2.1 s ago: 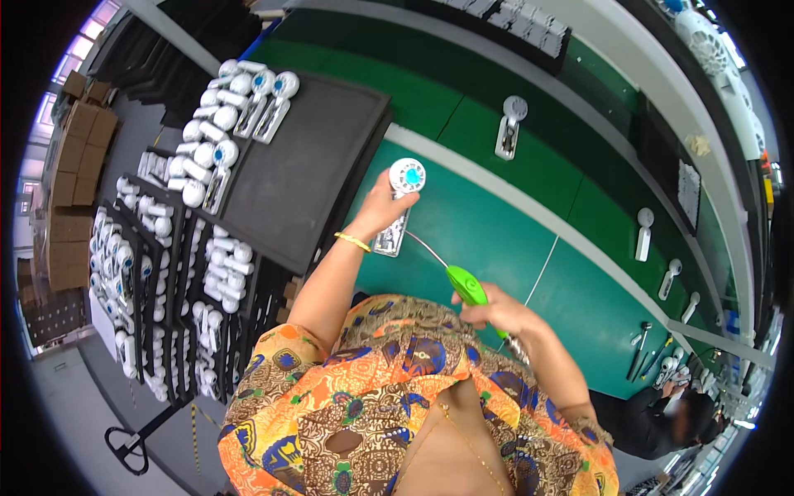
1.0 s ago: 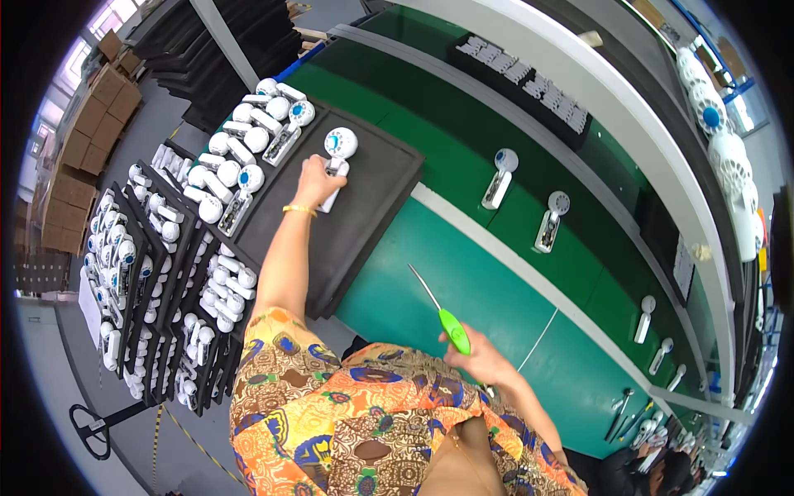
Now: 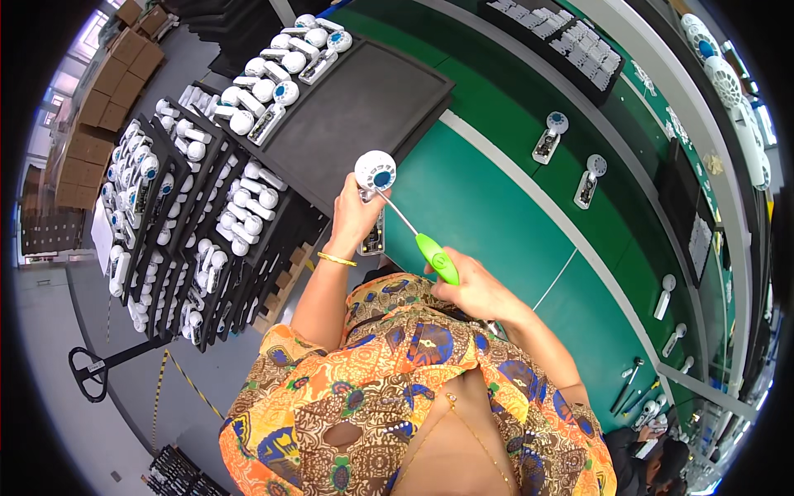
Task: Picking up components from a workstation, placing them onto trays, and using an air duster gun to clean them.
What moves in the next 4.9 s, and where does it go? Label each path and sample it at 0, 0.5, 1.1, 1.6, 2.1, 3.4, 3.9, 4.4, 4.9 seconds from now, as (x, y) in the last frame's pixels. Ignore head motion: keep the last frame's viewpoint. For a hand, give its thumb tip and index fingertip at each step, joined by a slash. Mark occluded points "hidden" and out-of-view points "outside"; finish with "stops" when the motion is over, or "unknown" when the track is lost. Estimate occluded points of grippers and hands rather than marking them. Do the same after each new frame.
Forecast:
green air duster gun: (437, 259) (442, 265) (448, 251) (504, 263) (479, 249) (433, 244) (440, 238) (443, 243) (494, 237)
white handheld fan: (373, 198) (370, 196) (398, 180) (516, 125) (562, 144) stops
white handheld fan: (274, 112) (274, 112) (274, 112) (274, 112) (271, 112) (373, 192) (374, 191) (390, 181) (462, 148)
left hand: (386, 191)/(369, 181) (382, 189)/(370, 176) (403, 185)/(399, 172) (512, 148)/(510, 124) (314, 92)/(300, 83) (388, 187)/(368, 171) (386, 186)/(375, 170) (404, 179)/(402, 165) (471, 149)/(468, 135)
right hand: (436, 287)/(434, 267) (444, 295)/(441, 276) (453, 283)/(449, 266) (493, 291)/(490, 273) (471, 275)/(470, 261) (428, 269)/(432, 254) (437, 263)/(438, 249) (441, 272)/(442, 261) (481, 260)/(480, 250)

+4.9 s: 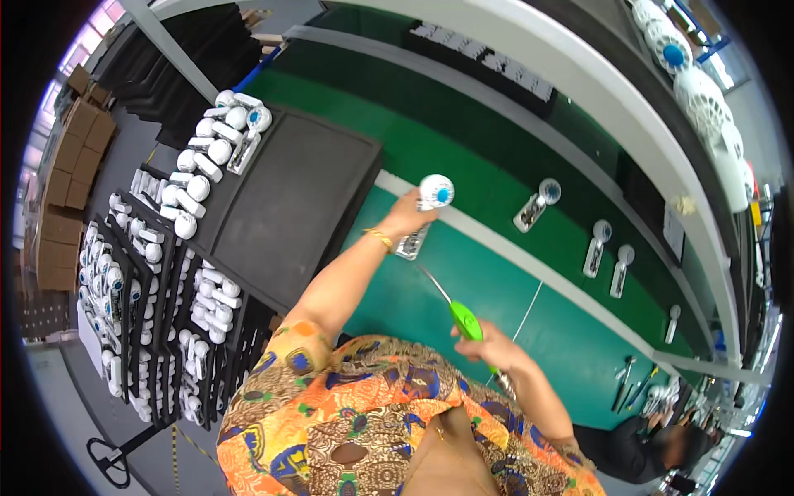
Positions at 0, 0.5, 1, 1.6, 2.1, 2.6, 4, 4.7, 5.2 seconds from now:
green air duster gun: (466, 322) (463, 310) (438, 305) (418, 297) (417, 301) (413, 330) (449, 301) (410, 285) (349, 329)
white handheld fan: (423, 216) (565, 228) stops
white handheld fan: (251, 139) (251, 139) (257, 134) (330, 239) (341, 267) (345, 261) (516, 191) stops
white handheld fan: (181, 221) (181, 221) (181, 221) (181, 221) (181, 221) (181, 221) (181, 221) (186, 221) (250, 295)
left hand: (434, 214)/(429, 196) (318, 118)/(310, 106) (263, 149)/(247, 141) (351, 243)/(336, 230) (358, 269)/(340, 252) (349, 247)/(351, 247) (253, 179)/(243, 162) (193, 214)/(184, 209) (232, 296)/(233, 287)
right hand: (455, 351)/(453, 337) (452, 334)/(451, 322) (429, 329)/(429, 317) (411, 327)/(410, 307) (412, 332)/(411, 313) (415, 354)/(413, 338) (447, 320)/(448, 307) (406, 315)/(403, 295) (353, 355)/(345, 336)

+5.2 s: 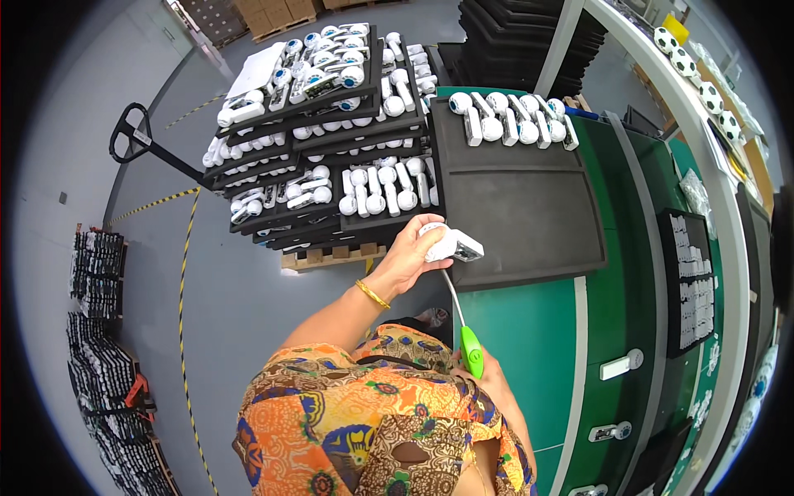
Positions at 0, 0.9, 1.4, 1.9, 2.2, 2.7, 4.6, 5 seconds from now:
green air duster gun: (471, 352) (458, 346) (483, 348) (527, 410) (537, 402) (529, 379) (500, 361) (516, 354)
white handheld fan: (449, 244) (413, 257) (466, 256) (622, 318) (642, 362) stops
white handheld fan: (468, 115) (468, 115) (468, 115) (468, 115) (468, 115) (461, 111) (510, 262) (513, 270)
left hand: (441, 227)/(442, 220) (397, 234)/(395, 221) (446, 227)/(441, 216) (631, 329)/(626, 310) (633, 315)/(639, 294) (470, 119)/(455, 108) (506, 246)/(519, 263) (515, 253)/(526, 271)
right hand: (451, 370)/(459, 351) (443, 369)/(447, 352) (466, 369)/(472, 354) (506, 411)/(515, 404) (516, 405)/(525, 399) (510, 387)/(517, 380) (491, 379)/(495, 363) (500, 374)/(503, 359)

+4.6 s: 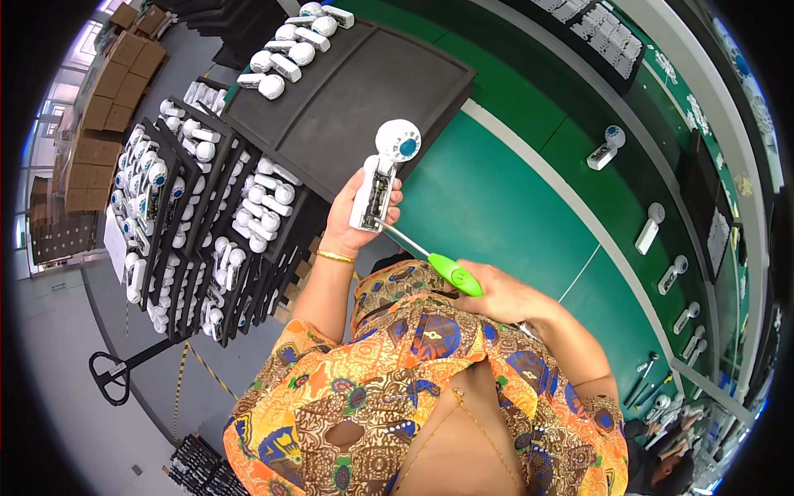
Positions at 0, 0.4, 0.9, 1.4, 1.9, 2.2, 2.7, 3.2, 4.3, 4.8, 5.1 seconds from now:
green air duster gun: (454, 274) (468, 251) (527, 249) (504, 232) (457, 220) (432, 234) (438, 248) (459, 234) (455, 200) (441, 188) (418, 191)
white handheld fan: (385, 174) (403, 171) (536, 126) (597, 166) stops
white handheld fan: (264, 84) (264, 84) (264, 84) (253, 79) (253, 107) (344, 132) (390, 167) (394, 171) (509, 87) (538, 89) (538, 89)
left hand: (362, 168)/(391, 168) (381, 162)/(409, 165) (535, 132)/(528, 110) (289, 87)/(281, 69) (259, 108)/(248, 105) (305, 137)/(326, 132) (346, 160)/(370, 161) (350, 163)/(373, 167) (504, 67)/(497, 69) (329, 28)/(321, 26) (374, 56)/(371, 59)
right hand: (458, 300)/(452, 279) (466, 285)/(459, 266) (509, 271)/(512, 255) (493, 255)/(496, 241) (451, 243)/(454, 225) (426, 267)/(420, 246) (435, 276)/(432, 257) (451, 265)/(451, 251) (445, 221)/(452, 209) (435, 210)/(442, 197) (414, 211)/(424, 196)

